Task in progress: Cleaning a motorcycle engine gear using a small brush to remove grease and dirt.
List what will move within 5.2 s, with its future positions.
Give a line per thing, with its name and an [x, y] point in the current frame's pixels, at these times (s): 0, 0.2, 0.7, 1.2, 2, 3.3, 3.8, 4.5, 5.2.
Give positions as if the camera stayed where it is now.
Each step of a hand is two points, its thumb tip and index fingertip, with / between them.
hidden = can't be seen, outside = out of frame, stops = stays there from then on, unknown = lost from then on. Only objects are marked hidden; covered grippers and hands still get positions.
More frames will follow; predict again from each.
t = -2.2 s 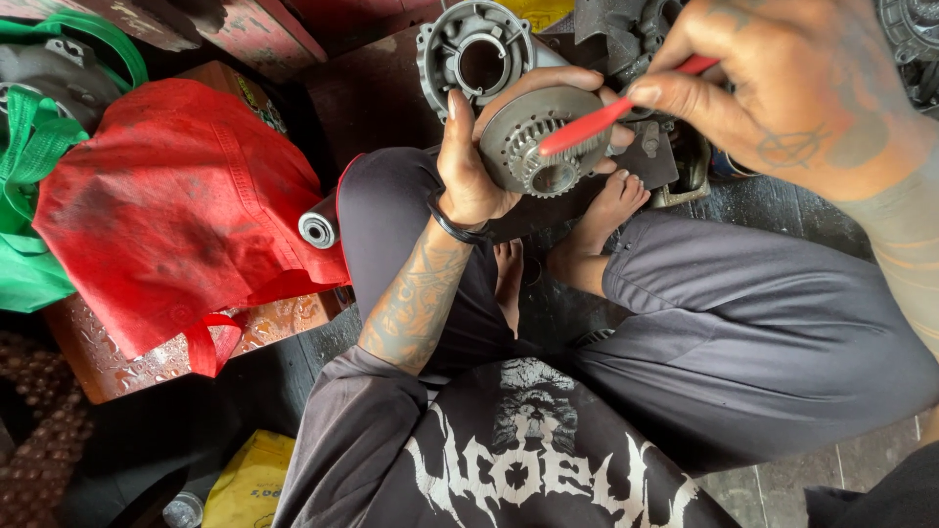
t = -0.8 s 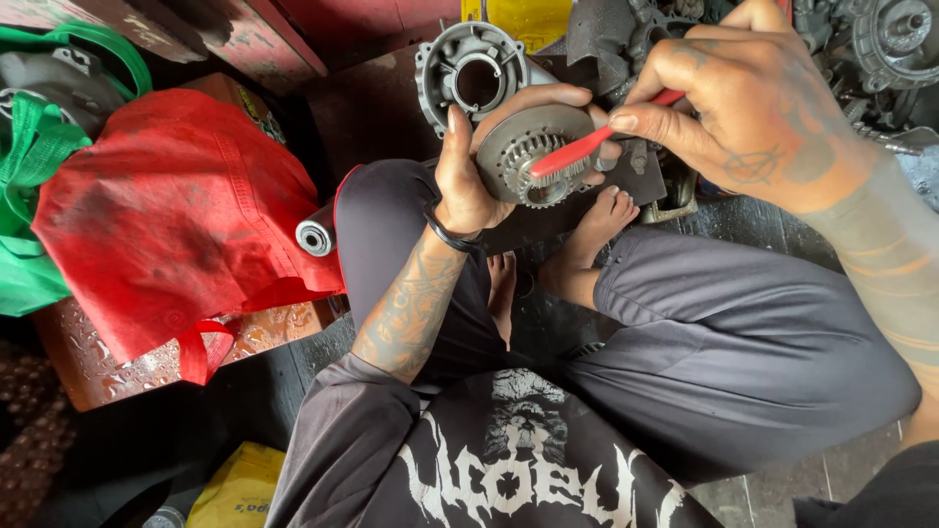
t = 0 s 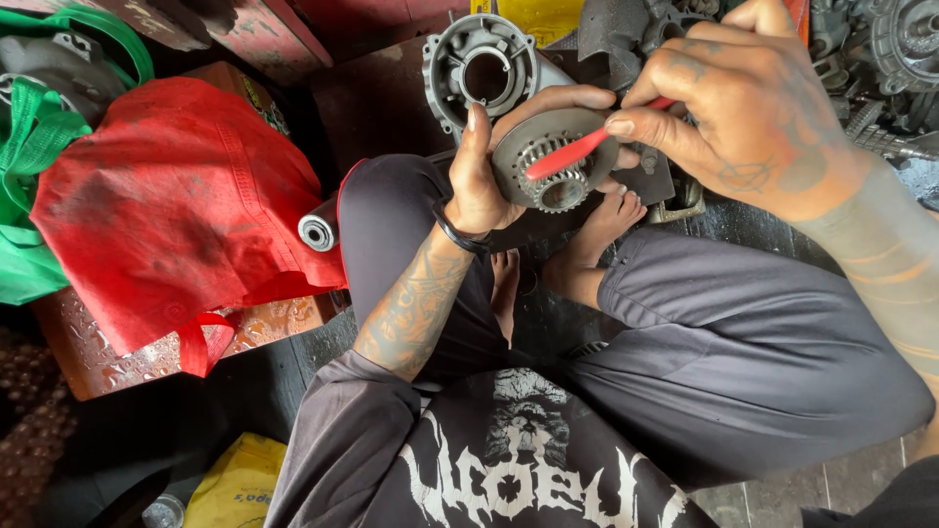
small red brush: [613, 129] [614, 131] [629, 113] [610, 122] [616, 131] [615, 127] [636, 112] [623, 139] [623, 135]
right hand: [605, 124]/[644, 115] [610, 128]/[650, 116] [633, 99]/[668, 91] [611, 112]/[655, 101] [619, 119]/[660, 104] [616, 115]/[659, 103] [633, 101]/[678, 85] [621, 129]/[670, 114] [624, 120]/[668, 109]

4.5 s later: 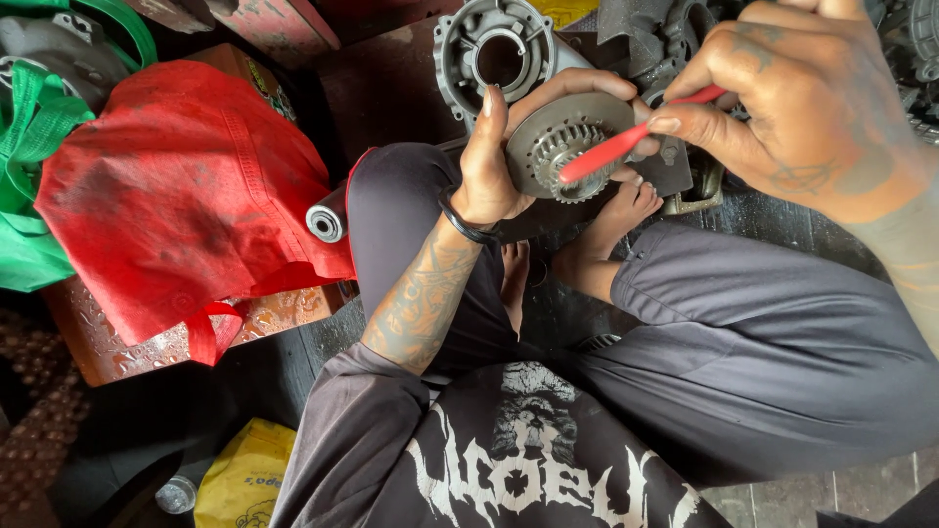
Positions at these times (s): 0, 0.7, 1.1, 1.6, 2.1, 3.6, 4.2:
small red brush: [644, 131] [645, 125] [637, 129] [639, 133] [644, 136] [638, 128] [660, 88]
left hand: [486, 92]/[622, 87] [481, 87]/[617, 81] [505, 96]/[633, 95] [488, 89]/[622, 87] [479, 89]/[614, 83] [488, 94]/[620, 88] [487, 90]/[617, 86]
right hand: [643, 120]/[696, 104] [647, 110]/[694, 99] [632, 124]/[680, 108] [638, 121]/[685, 110] [644, 124]/[688, 112] [633, 118]/[682, 103] [661, 70]/[714, 65]

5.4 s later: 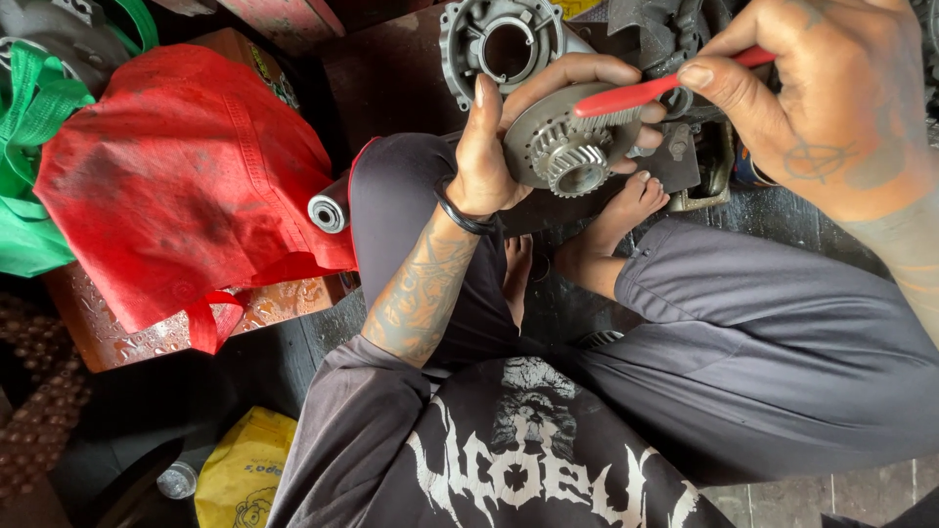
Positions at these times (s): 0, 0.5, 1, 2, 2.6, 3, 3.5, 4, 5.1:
metal gear with round disc: [571, 139] [574, 139] [565, 118] [555, 108] [551, 104] [537, 94] [531, 78] [529, 67] [546, 89]
small red brush: [673, 82] [662, 94] [667, 75] [672, 78] [658, 99] [662, 74] [637, 100] [632, 107] [638, 98]
left hand: [473, 79]/[625, 74] [484, 80]/[629, 71] [468, 75]/[607, 42] [450, 68]/[584, 23] [441, 60]/[577, 16] [417, 52]/outside [513, 89]/outside [504, 63]/outside [447, 33]/[555, 4]
right hand: [675, 64]/[723, 64] [667, 80]/[713, 80] [684, 62]/[713, 65] [691, 93]/[690, 95] [682, 98]/[680, 130] [687, 83]/[683, 98] [662, 113]/[642, 137] [652, 121]/[646, 130] [658, 100]/[653, 82]

